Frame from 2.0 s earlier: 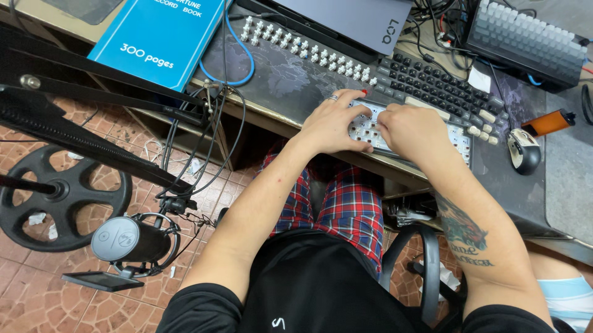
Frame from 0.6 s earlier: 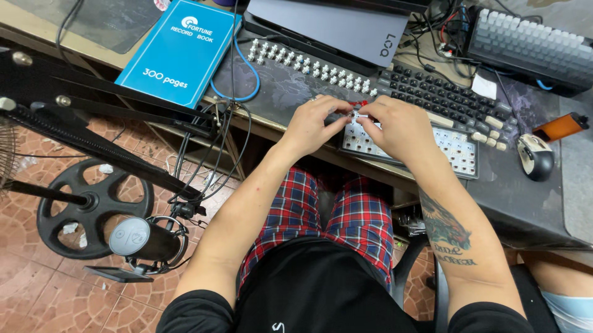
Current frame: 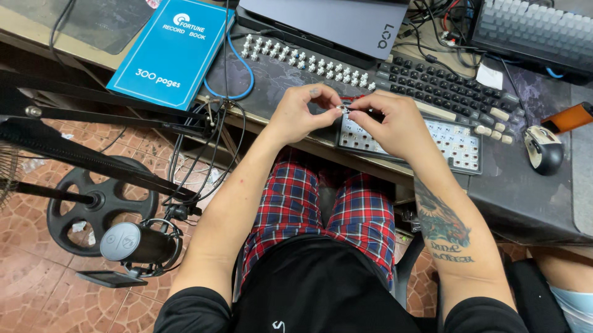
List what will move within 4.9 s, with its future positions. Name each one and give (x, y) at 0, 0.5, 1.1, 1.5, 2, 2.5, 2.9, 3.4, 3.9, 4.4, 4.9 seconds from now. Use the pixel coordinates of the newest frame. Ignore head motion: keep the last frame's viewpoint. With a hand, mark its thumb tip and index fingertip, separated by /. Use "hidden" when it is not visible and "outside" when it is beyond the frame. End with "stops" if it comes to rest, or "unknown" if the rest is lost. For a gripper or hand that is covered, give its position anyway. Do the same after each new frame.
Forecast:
black-handled switch puller: (363, 111) (367, 111) (377, 102) (360, 111) (331, 119) (335, 118) (335, 119) (334, 119) (334, 120) (334, 120) (350, 121)
white keyboard switch: (341, 108) (342, 107) (336, 87) (253, 35) hidden hidden hidden hidden hidden hidden (259, 62)
left hand: (339, 113)/(338, 105) (338, 111)/(335, 102) (333, 91)/(331, 81) (265, 29)/(260, 28) (262, 55)/(263, 53) (252, 57)/(255, 40) (245, 48)/(251, 43) (244, 53)/(252, 45) (252, 55)/(258, 52) (250, 55)/(256, 51) (324, 96)/(327, 81)
right hand: (353, 117)/(355, 108) (354, 116)/(355, 107) (364, 102)/(365, 92) (345, 114)/(344, 105) (322, 121)/(323, 114) (325, 121)/(326, 115) (325, 122)/(326, 115) (324, 123)/(325, 116) (325, 123)/(324, 117) (324, 124)/(324, 119) (345, 127)/(344, 115)

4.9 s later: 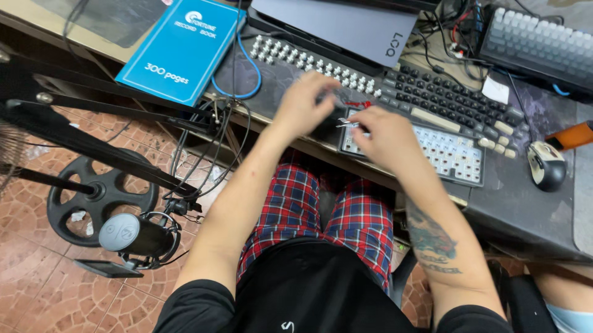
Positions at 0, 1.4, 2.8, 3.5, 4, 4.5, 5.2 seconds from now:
left hand: (332, 100)/(336, 86) (376, 159)/(379, 121) (377, 166)/(379, 120) (377, 164)/(379, 133) stops
right hand: (351, 131)/(351, 120) (397, 147)/(397, 142) (391, 141)/(397, 139) stops

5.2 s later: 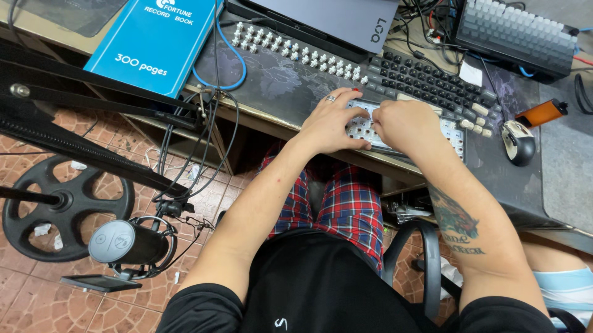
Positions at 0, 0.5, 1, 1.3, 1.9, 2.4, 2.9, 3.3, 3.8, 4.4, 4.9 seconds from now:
white keyboard switch: hidden hidden hidden hidden hidden hidden hidden hidden hidden (377, 120) (383, 98)
right hand: (376, 125)/(381, 125) (377, 125)/(382, 125) (377, 125)/(382, 124) (377, 126)/(382, 125) (377, 126)/(382, 124) (376, 127)/(380, 125) (375, 126)/(380, 124) (376, 125)/(382, 125) (375, 126)/(380, 124) (380, 118)/(384, 114) (390, 104)/(395, 97)

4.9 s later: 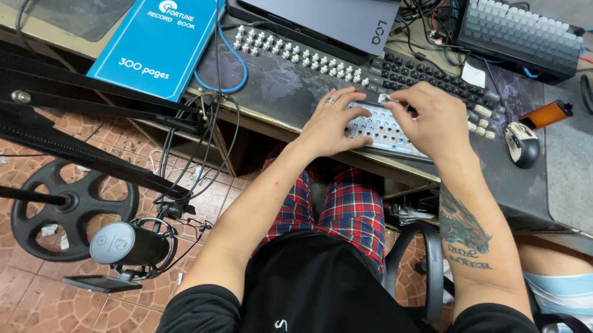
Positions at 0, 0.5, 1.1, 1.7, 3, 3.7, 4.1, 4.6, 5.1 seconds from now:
black-handled switch puller: (406, 106) (389, 115) (390, 119) (390, 114) (394, 121) (393, 124) (392, 125) (433, 125) (416, 166)
white keyboard switch: (383, 98) (374, 110) (372, 111) (371, 108) hidden hidden hidden (269, 54) (269, 54)
left hand: (369, 143)/(367, 116) (374, 118)/(373, 103) (367, 118)/(370, 105) (365, 108)/(368, 101) (267, 54)/(272, 54) (269, 55)/(270, 49) (268, 55)/(268, 49) (351, 106)/(352, 84) (389, 163)/(391, 153)
right hand: (389, 104)/(394, 97) (377, 116)/(382, 108) (377, 121)/(380, 112) (375, 114)/(380, 105) (375, 120)/(379, 113) (373, 124)/(375, 119) (374, 125)/(375, 118) (419, 124)/(421, 115) (400, 163)/(404, 152)

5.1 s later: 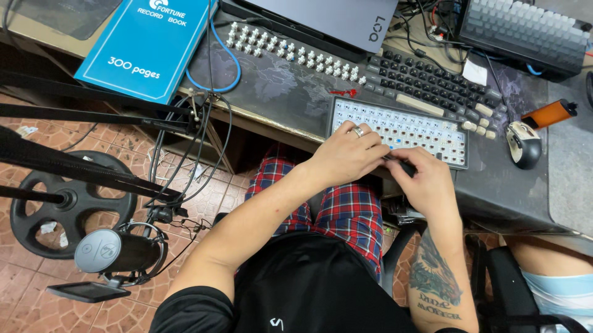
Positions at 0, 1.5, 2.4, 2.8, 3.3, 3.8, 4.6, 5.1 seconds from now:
black-handled switch puller: (406, 166) (406, 135) (406, 129) (403, 123) (402, 124) stops
left hand: (378, 163)/(380, 153) (352, 143)/(349, 101) (352, 142)/(349, 100) (352, 142)/(348, 100) (352, 142)/(349, 100) (351, 151)/(349, 100) stops
right hand: (389, 163)/(393, 151) (387, 136)/(389, 130) (385, 134)/(387, 123) (383, 132)/(385, 121) stops

